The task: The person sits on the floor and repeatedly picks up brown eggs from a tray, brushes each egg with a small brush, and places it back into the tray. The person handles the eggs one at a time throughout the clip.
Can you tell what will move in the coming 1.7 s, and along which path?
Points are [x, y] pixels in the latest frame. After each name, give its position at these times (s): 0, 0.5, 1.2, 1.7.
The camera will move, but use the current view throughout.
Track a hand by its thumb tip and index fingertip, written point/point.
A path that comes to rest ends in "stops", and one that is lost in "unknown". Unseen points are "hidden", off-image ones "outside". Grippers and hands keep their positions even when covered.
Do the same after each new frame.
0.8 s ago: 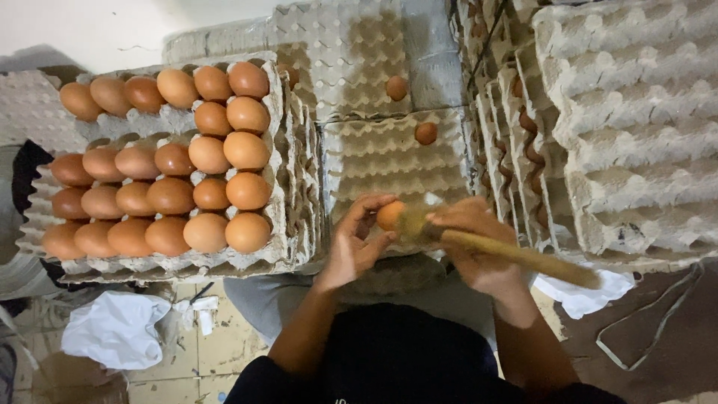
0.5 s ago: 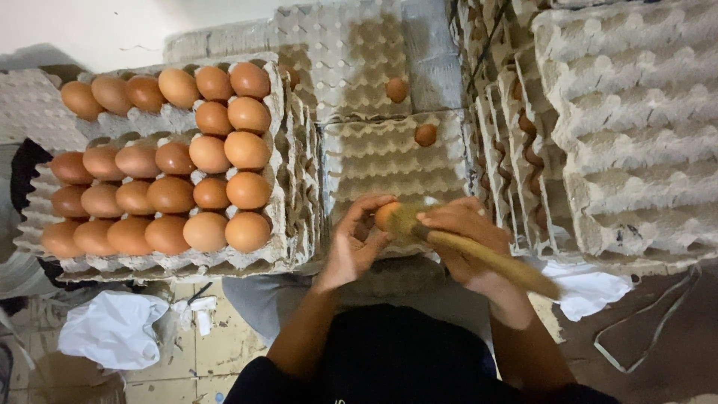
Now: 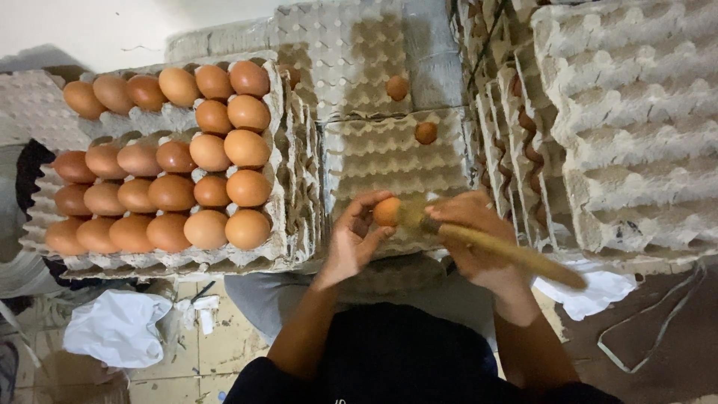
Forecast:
brown egg: [388, 212] [373, 308] [28, 118] [69, 125]
wooden-handled brush: [491, 245] [431, 224] [414, 231] [416, 234]
left hand: [394, 230]/[386, 197] [360, 332]/[373, 279] [50, 123]/[5, 110] [84, 136]/[60, 125]
right hand: [436, 227]/[431, 216] [426, 225]/[413, 211] [424, 244]/[405, 225] [425, 242]/[406, 225]

